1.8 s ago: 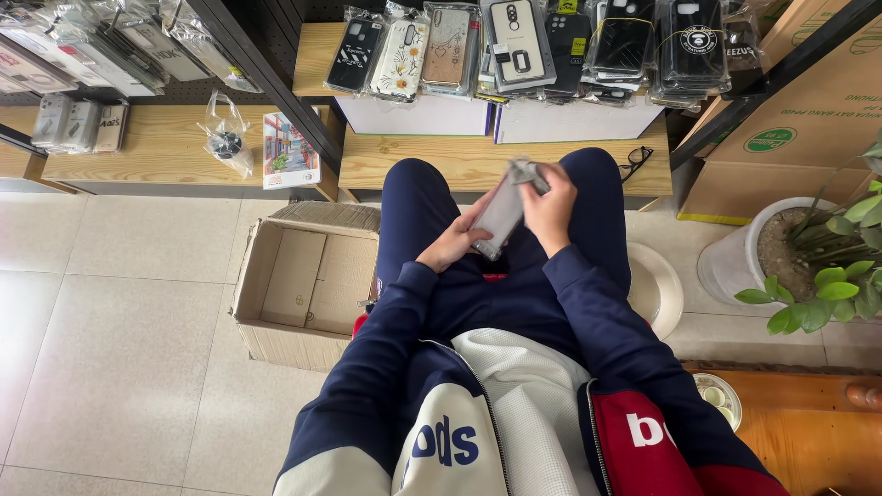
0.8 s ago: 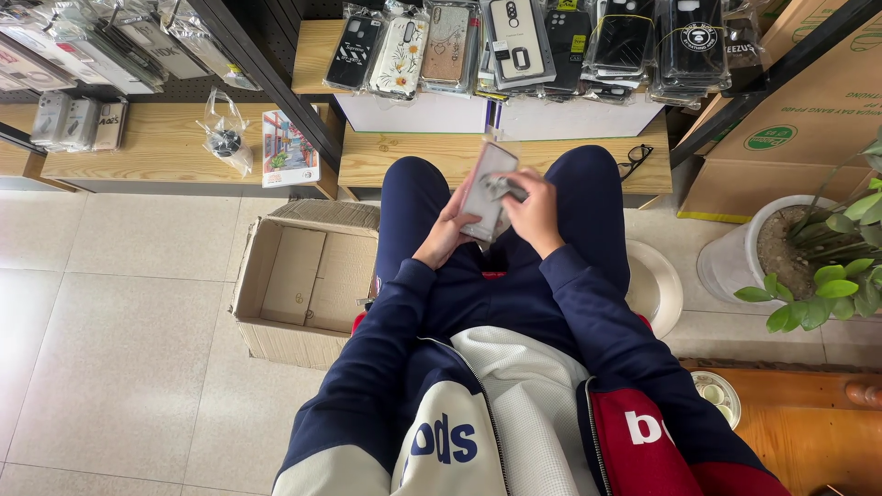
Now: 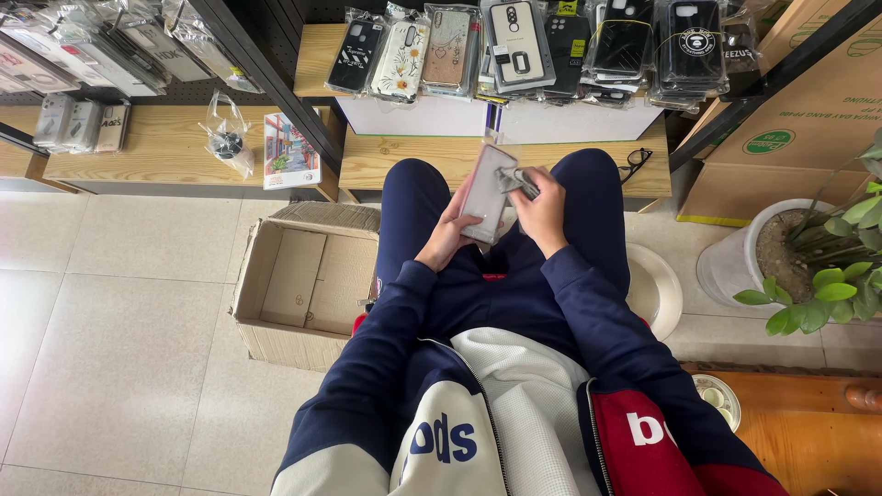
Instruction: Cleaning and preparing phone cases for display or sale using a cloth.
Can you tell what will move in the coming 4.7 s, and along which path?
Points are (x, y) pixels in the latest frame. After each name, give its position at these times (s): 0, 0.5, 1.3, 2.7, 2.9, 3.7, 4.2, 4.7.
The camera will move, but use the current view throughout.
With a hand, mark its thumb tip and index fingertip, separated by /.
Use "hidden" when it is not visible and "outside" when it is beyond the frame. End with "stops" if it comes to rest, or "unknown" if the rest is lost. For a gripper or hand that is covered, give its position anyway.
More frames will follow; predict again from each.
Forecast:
left hand: (482, 220)/(469, 176) (478, 216)/(464, 172) (485, 230)/(483, 189) (473, 224)/(463, 173) (474, 229)/(463, 172) (478, 228)/(470, 172) (469, 221)/(459, 169) (471, 223)/(459, 169)

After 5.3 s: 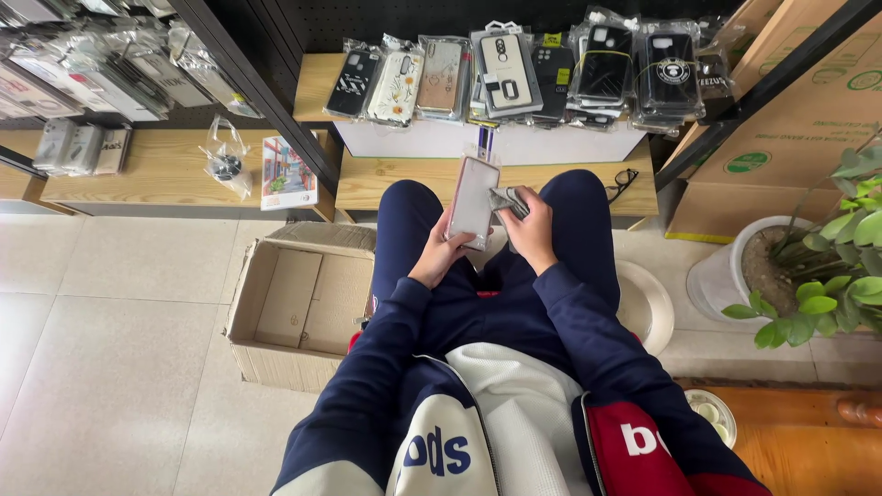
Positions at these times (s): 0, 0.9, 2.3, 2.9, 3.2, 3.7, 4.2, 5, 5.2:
pink phone case in clear plastic sleeve: (473, 201) (472, 202) (493, 225) (485, 218) (479, 210) (465, 200) (453, 200) (489, 218) (486, 225)
small gray cloth: (507, 201) (499, 205) (519, 192) (501, 207) (494, 208) (487, 215) (483, 218) (524, 192) (500, 204)
left hand: (476, 239)/(463, 202) (474, 231)/(464, 195) (484, 249)/(487, 211) (477, 243)/(473, 207) (476, 238)/(468, 198) (461, 227)/(451, 198) (446, 224)/(445, 205) (478, 244)/(484, 207) (484, 248)/(488, 209)
right hand: (499, 206)/(504, 200) (491, 214)/(494, 205) (510, 199)/(514, 190) (496, 212)/(493, 198) (493, 215)/(489, 199) (484, 221)/(481, 207) (480, 222)/(478, 210) (517, 198)/(520, 189) (492, 210)/(491, 198)

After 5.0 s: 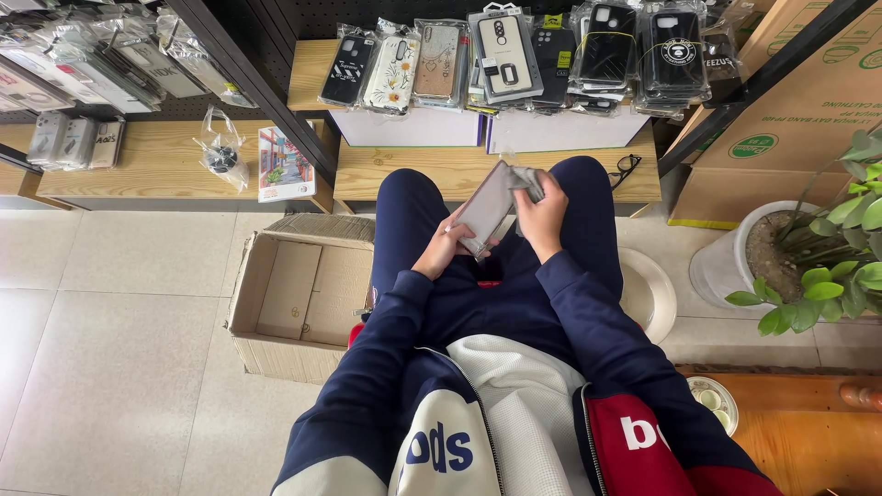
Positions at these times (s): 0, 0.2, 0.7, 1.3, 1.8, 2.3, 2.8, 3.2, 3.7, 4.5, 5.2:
pink phone case in clear plastic sleeve: (488, 208) (485, 215) (483, 208) (483, 204) (471, 193) (465, 190) (461, 190) (464, 198) (473, 197) (486, 208) (485, 208)
small gray cloth: (524, 180) (499, 193) (482, 212) (497, 197) (484, 210) (485, 207) (483, 209) (514, 183) (523, 181) (483, 210) (508, 186)
left hand: (477, 235)/(483, 197) (483, 238)/(487, 199) (478, 237)/(485, 203) (471, 233)/(471, 193) (465, 225)/(465, 190) (460, 220)/(457, 184) (453, 218)/(447, 190) (451, 217)/(457, 201) (460, 220)/(465, 196) (475, 237)/(485, 200) (473, 238)/(484, 199)
right hand: (517, 188)/(520, 177) (491, 200)/(489, 187) (479, 218)/(473, 203) (492, 201)/(486, 189) (482, 216)/(472, 199) (478, 213)/(475, 199) (477, 214)/(473, 201) (506, 189)/(509, 183) (517, 187)/(521, 177) (481, 215)/(471, 199) (502, 195)/(504, 183)

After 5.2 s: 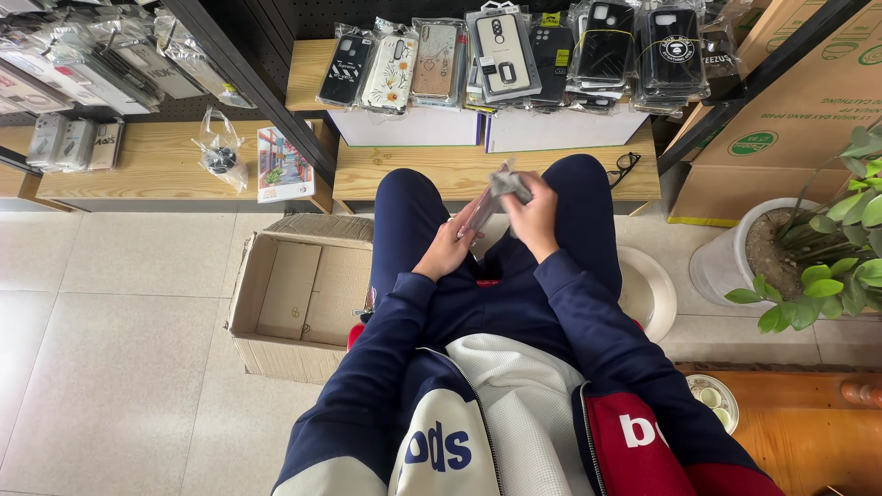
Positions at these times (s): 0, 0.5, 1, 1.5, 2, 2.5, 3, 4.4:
pink phone case in clear plastic sleeve: (484, 207) (486, 210) (483, 208) (466, 195) (490, 213) (472, 193) (468, 193) (484, 209)
left hand: (472, 237)/(483, 198) (483, 238)/(492, 197) (467, 232)/(475, 202) (457, 222)/(456, 195) (466, 238)/(474, 203) (448, 193)/(471, 185) (469, 212)/(450, 190) (477, 220)/(465, 189)

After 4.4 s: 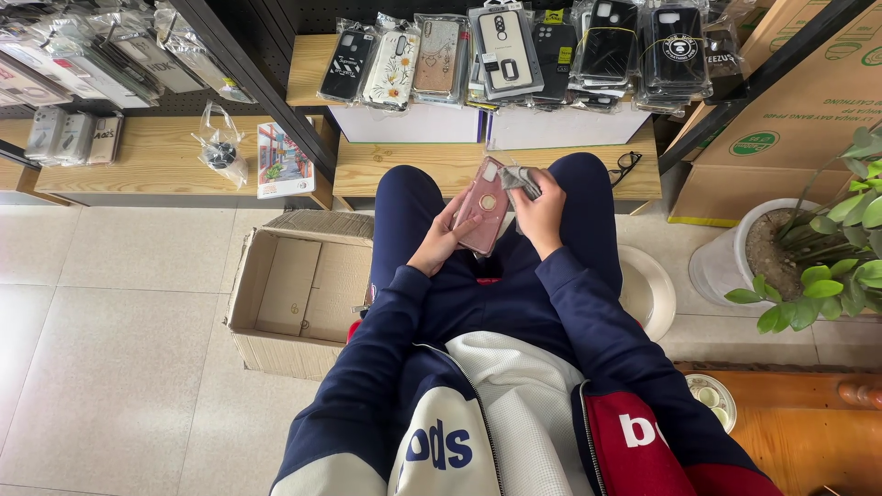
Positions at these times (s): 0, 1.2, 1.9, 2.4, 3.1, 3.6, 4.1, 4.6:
pink phone case in clear plastic sleeve: (485, 207) (484, 203) (485, 215) (488, 215) (463, 191) (453, 186) (475, 197) (490, 209)
small gray cloth: (518, 179) (519, 179) (502, 186) (491, 198) (475, 223) (478, 215) (511, 182) (525, 176)
left hand: (478, 218)/(466, 186) (474, 212)/(464, 182) (484, 225)/(482, 192) (484, 225)/(480, 195) (449, 199)/(443, 182) (437, 191)/(432, 174) (456, 199)/(457, 184) (482, 216)/(482, 195)
right hand: (513, 186)/(518, 180) (511, 187)/(516, 181) (494, 192)/(497, 181) (488, 204)/(484, 191) (476, 233)/(467, 221) (478, 226)/(471, 214) (504, 193)/(505, 184) (512, 180)/(521, 175)

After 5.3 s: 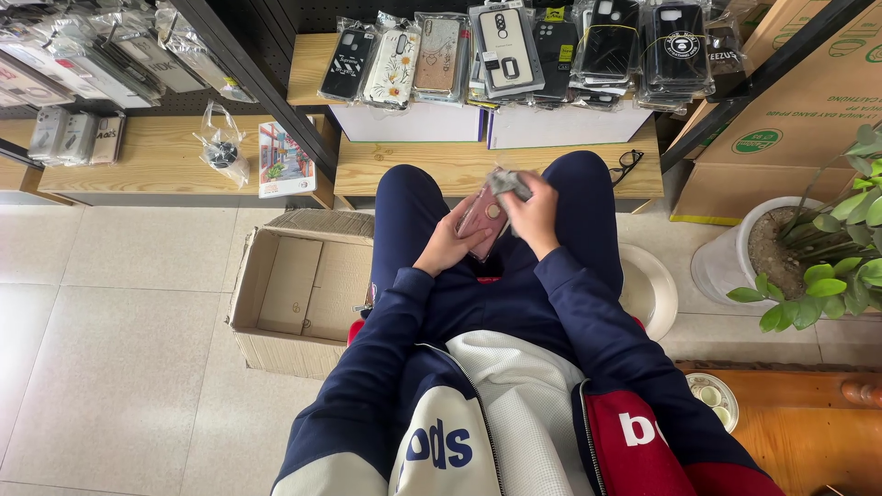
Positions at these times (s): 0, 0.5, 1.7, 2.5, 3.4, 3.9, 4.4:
pink phone case in clear plastic sleeve: (489, 215) (492, 215) (473, 194) (463, 183) (484, 211) (466, 189) (474, 192)
small gray cloth: (507, 183) (516, 179) (514, 179) (487, 201) (502, 188) (481, 212) (508, 184)
left hand: (492, 237)/(481, 195) (495, 235)/(486, 196) (474, 208)/(460, 181) (467, 217)/(458, 187) (479, 241)/(487, 202) (464, 212)/(466, 191) (464, 211)/(468, 190)
right hand: (501, 189)/(507, 182) (513, 186)/(514, 180) (506, 188)/(510, 181) (484, 214)/(480, 202) (499, 198)/(500, 189) (474, 225)/(471, 215) (503, 191)/(505, 184)

